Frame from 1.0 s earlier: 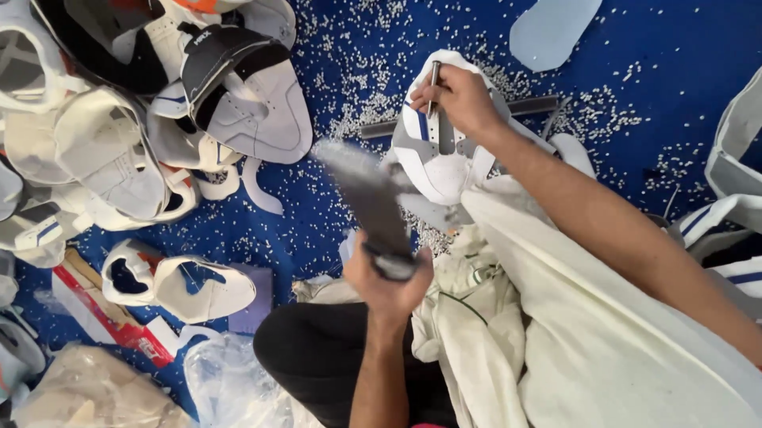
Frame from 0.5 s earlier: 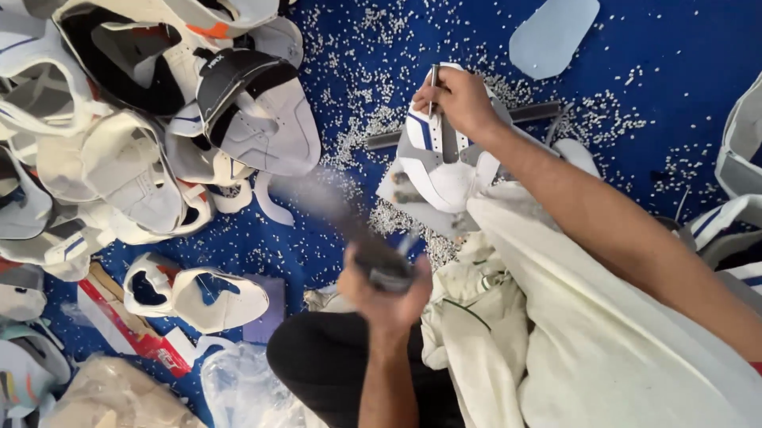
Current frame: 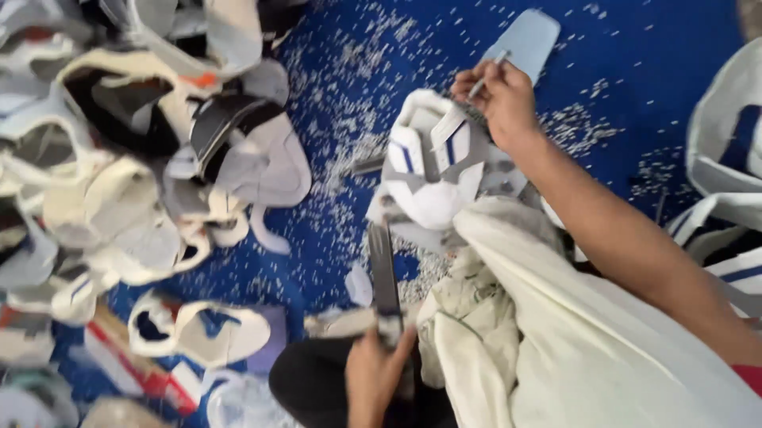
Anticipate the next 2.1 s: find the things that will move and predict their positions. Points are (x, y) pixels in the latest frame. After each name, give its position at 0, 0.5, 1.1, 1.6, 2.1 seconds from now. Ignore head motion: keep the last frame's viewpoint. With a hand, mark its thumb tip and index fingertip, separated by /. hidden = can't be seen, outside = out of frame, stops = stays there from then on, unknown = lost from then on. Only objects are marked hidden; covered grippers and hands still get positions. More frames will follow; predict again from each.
flat metal striking bar with wrapped handle: (387, 297) (411, 306) stops
thin metal hole punch: (488, 74) (646, 97) hidden hidden hidden
white and grey shoe upper with blue stripes: (432, 160) (449, 124) hidden hidden hidden
white and grey shoe upper with blue stripes: (729, 121) (729, 121) (446, 76) (407, 93) (424, 165)
left hand: (409, 326)/(386, 324) (404, 139)/(383, 135) (366, 218)/(359, 205) (369, 117)/(370, 88) (417, 236)/(432, 204)
right hand: (487, 67)/(476, 73) (625, 105)/(622, 93) (497, 180)/(482, 174) (436, 90)/(425, 40) (474, 196)/(446, 180)

